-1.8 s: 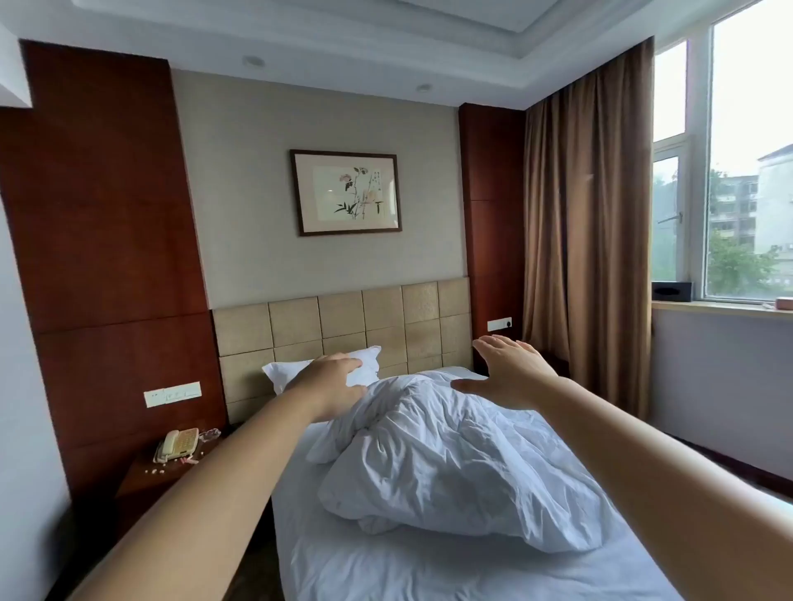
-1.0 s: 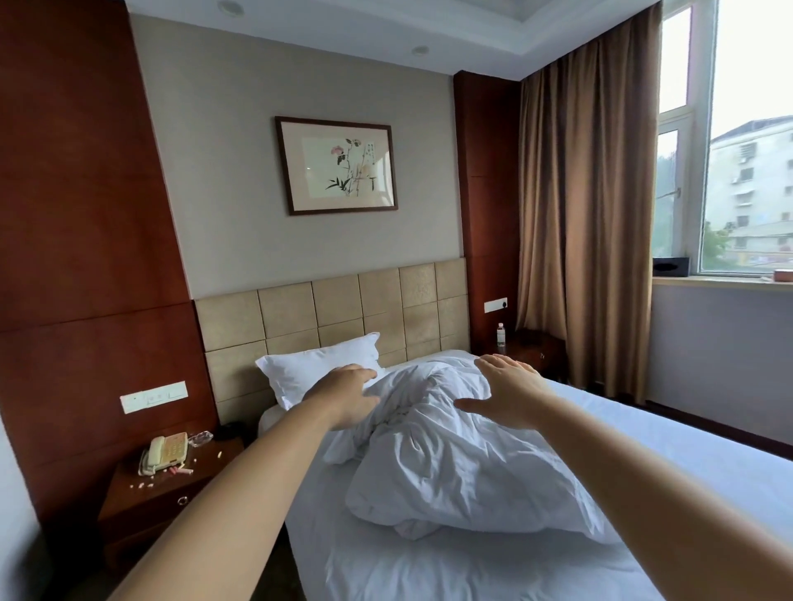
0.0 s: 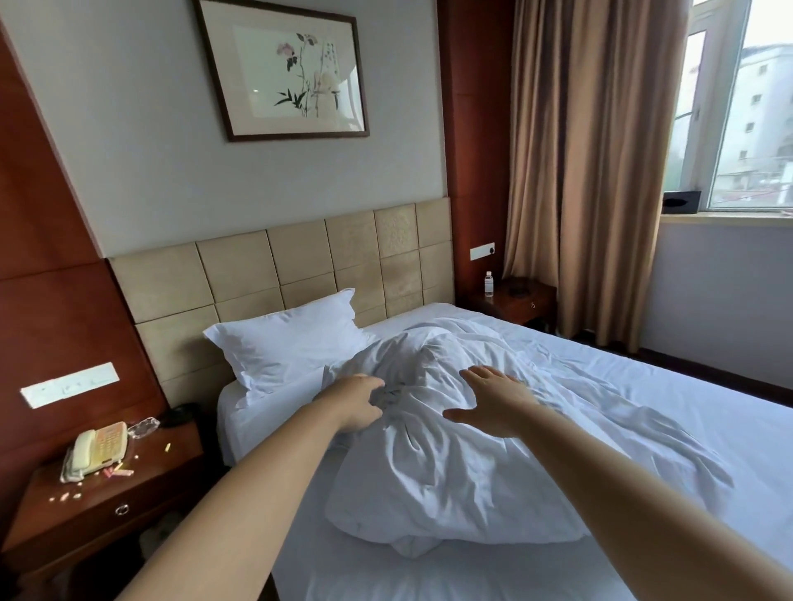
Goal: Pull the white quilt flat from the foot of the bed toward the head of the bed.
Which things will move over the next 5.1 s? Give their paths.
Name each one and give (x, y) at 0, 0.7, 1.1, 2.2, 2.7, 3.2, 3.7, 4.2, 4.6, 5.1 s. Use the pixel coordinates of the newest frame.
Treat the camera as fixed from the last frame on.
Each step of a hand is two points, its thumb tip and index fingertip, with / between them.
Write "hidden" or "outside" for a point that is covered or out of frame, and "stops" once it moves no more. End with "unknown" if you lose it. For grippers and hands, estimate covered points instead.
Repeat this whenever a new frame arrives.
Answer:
white quilt: (471, 444) (471, 444) (471, 444) (477, 415) (475, 428) (468, 445) (467, 450) (521, 487) (538, 513) (532, 516)
left hand: (381, 407)/(385, 375) (386, 361)/(398, 347) (410, 367)/(420, 340) (409, 408)/(424, 372) (434, 473)/(431, 464) (406, 573)/(404, 563) (418, 566)/(416, 560) outside outside outside
right hand: (441, 408)/(457, 364) (413, 355)/(426, 338) (424, 359)/(436, 340) (438, 408)/(446, 407) (462, 498)/(481, 485) (482, 593)/(476, 579) outside outside outside outside

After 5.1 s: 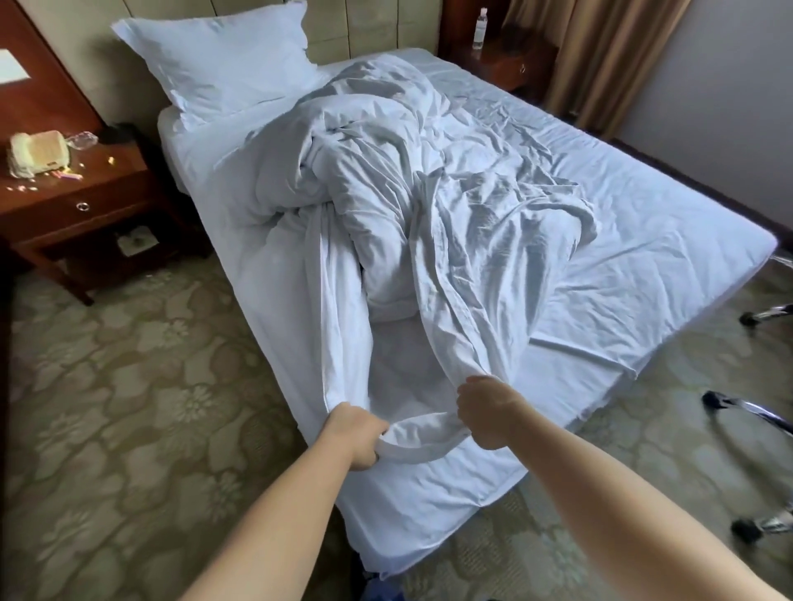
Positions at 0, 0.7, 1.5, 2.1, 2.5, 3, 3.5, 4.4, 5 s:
white quilt: (409, 217) (445, 246) (440, 260) (439, 262) (439, 275) (441, 271) (441, 271) (432, 256) (476, 278)
left hand: (371, 443)/(371, 442) (512, 497)/(499, 492) (462, 587)/outside (485, 560)/(486, 554) outside outside/(473, 561) (559, 422)/(528, 382) (537, 303)/(522, 267) (698, 367)/(675, 356)
right hand: (476, 421)/(471, 416) (618, 516)/(587, 499) (611, 580)/(575, 545) (619, 567)/(599, 560) outside (585, 564)/(552, 499) (615, 408)/(585, 359) (572, 308)/(546, 260) (700, 319)/(681, 322)

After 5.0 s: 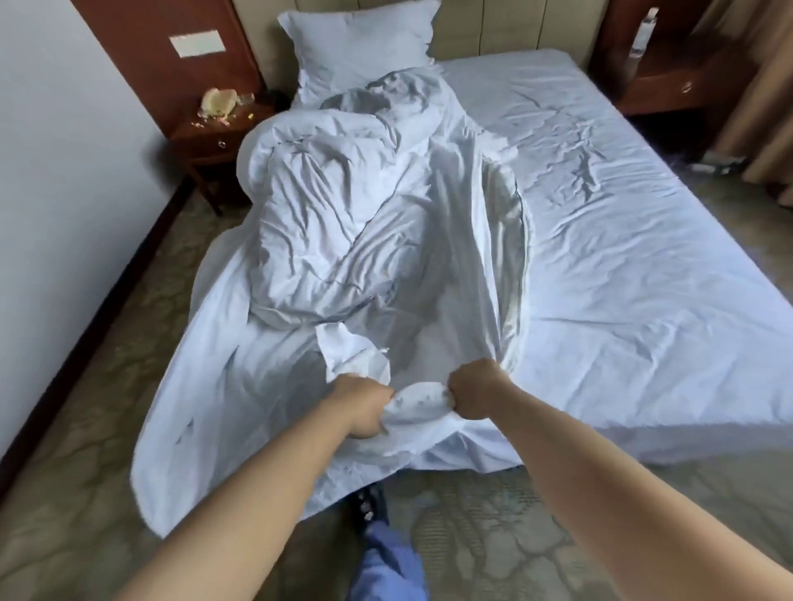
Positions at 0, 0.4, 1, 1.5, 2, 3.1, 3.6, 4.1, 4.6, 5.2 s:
white quilt: (353, 273) (351, 287) (340, 335) (362, 308) (362, 308) (362, 308) (367, 218) (370, 212) (387, 207) (392, 207)
left hand: (385, 419)/(383, 401) (334, 497)/(348, 462) outside (347, 576)/(378, 535) (460, 363)/(468, 341) (466, 221)/(443, 195) (480, 213)/(481, 211) (455, 188)/(463, 186) (473, 180)/(459, 169) (476, 212)/(504, 210)
right hand: (459, 390)/(457, 387) (456, 453)/(453, 438) outside (455, 579)/(442, 498) (519, 353)/(502, 312) (480, 201)/(485, 186) (474, 177)/(478, 208) (471, 180)/(476, 187) (499, 204)/(507, 210) (501, 161)/(499, 195)

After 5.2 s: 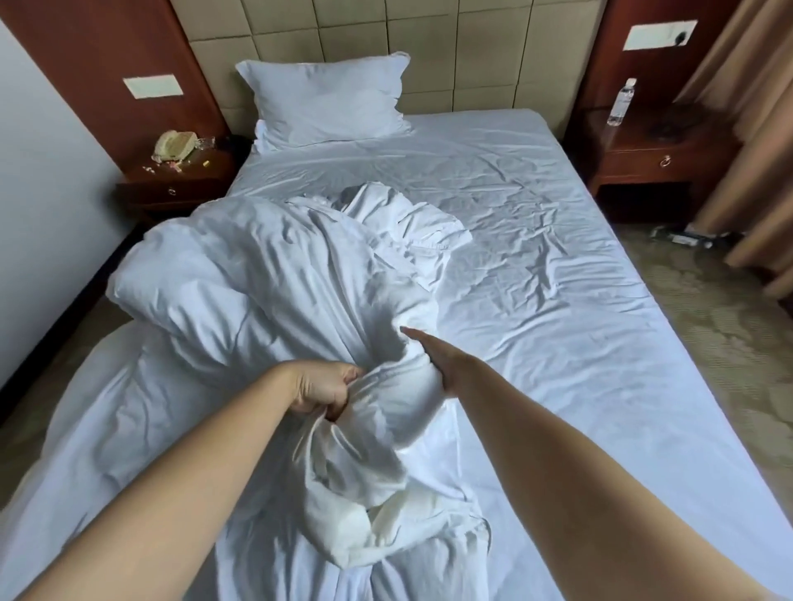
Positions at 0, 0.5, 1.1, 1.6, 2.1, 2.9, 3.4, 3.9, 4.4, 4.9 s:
white quilt: (273, 353) (270, 359) (471, 337) (505, 342) (507, 344) (525, 429) (670, 449) (689, 480) (390, 451) (390, 451)
left hand: (330, 426)/(373, 415) (471, 374)/(419, 313) (725, 335)/(674, 295) outside/(713, 377) (747, 349)/(704, 344) outside outside outside outside (792, 394)/(739, 376)
right hand: (389, 329)/(394, 360) (447, 302)/(455, 278) (748, 290)/(743, 278) (754, 337)/(779, 333) (759, 308)/(730, 317) outside/(785, 397) outside outside outside outside/(761, 343)

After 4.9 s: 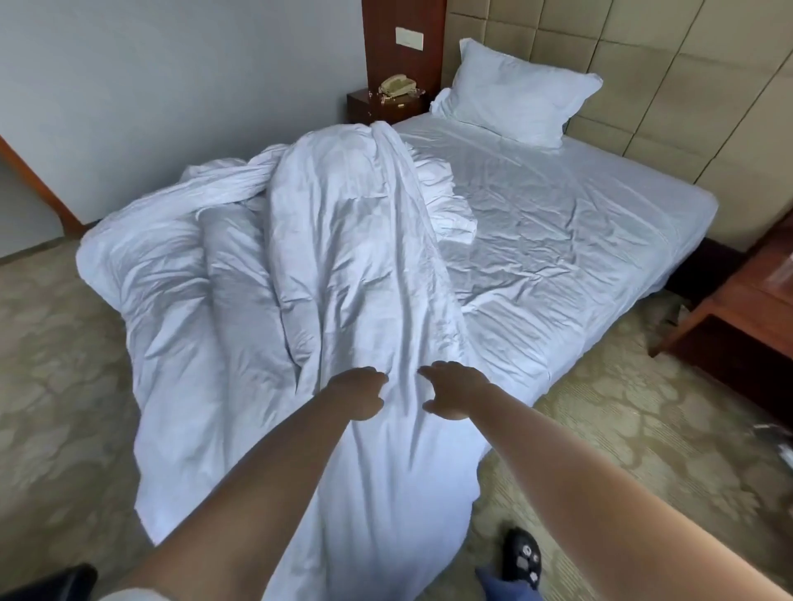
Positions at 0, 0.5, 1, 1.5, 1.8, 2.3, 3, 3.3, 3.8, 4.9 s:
white quilt: (310, 328) (310, 328) (310, 328) (303, 307) (301, 308) (340, 334) (371, 336) (401, 341) (342, 378) (342, 378)
left hand: (382, 395)/(387, 372) (451, 309)/(445, 303) (445, 260)/(417, 248) (423, 272)/(403, 241) (417, 256)/(408, 252) (512, 261)/(503, 262) (581, 280)/(565, 275) (668, 325)/(643, 318) (696, 376)/(661, 354) (514, 211)/(491, 204)
right hand: (426, 399)/(418, 364) (497, 298)/(483, 277) (461, 244)/(441, 228) (457, 255)/(434, 241) (463, 248)/(437, 232) (502, 225)/(488, 225) (598, 260)/(578, 253) (694, 303)/(661, 289) (717, 336)/(672, 322) (515, 188)/(492, 181)

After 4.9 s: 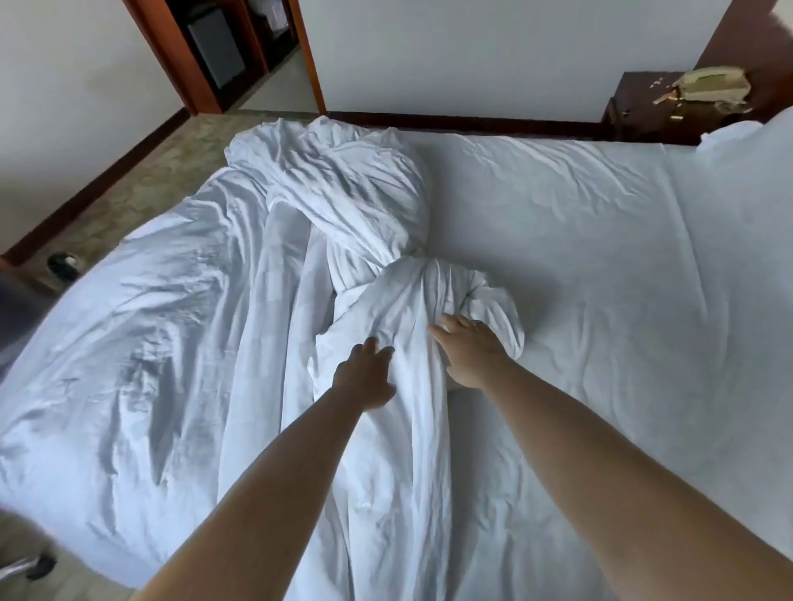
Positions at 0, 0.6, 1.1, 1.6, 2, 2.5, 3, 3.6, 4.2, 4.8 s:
white quilt: (254, 353) (259, 333) (260, 346) (255, 384) (262, 418) (291, 423) (319, 390) (319, 390) (325, 414) (343, 403)
left hand: (388, 382)/(390, 344) (405, 352)/(385, 304) (407, 373)/(401, 346) (456, 511)/(446, 484) outside/(555, 598) outside outside (628, 477)/(642, 441) (560, 485)/(529, 475) (665, 447)/(627, 466)
right hand: (452, 355)/(429, 316) (425, 311)/(401, 283) (431, 359)/(433, 352) (488, 566)/(494, 508) outside outside outside (701, 511)/(665, 477) (572, 465)/(567, 465) (654, 498)/(627, 482)

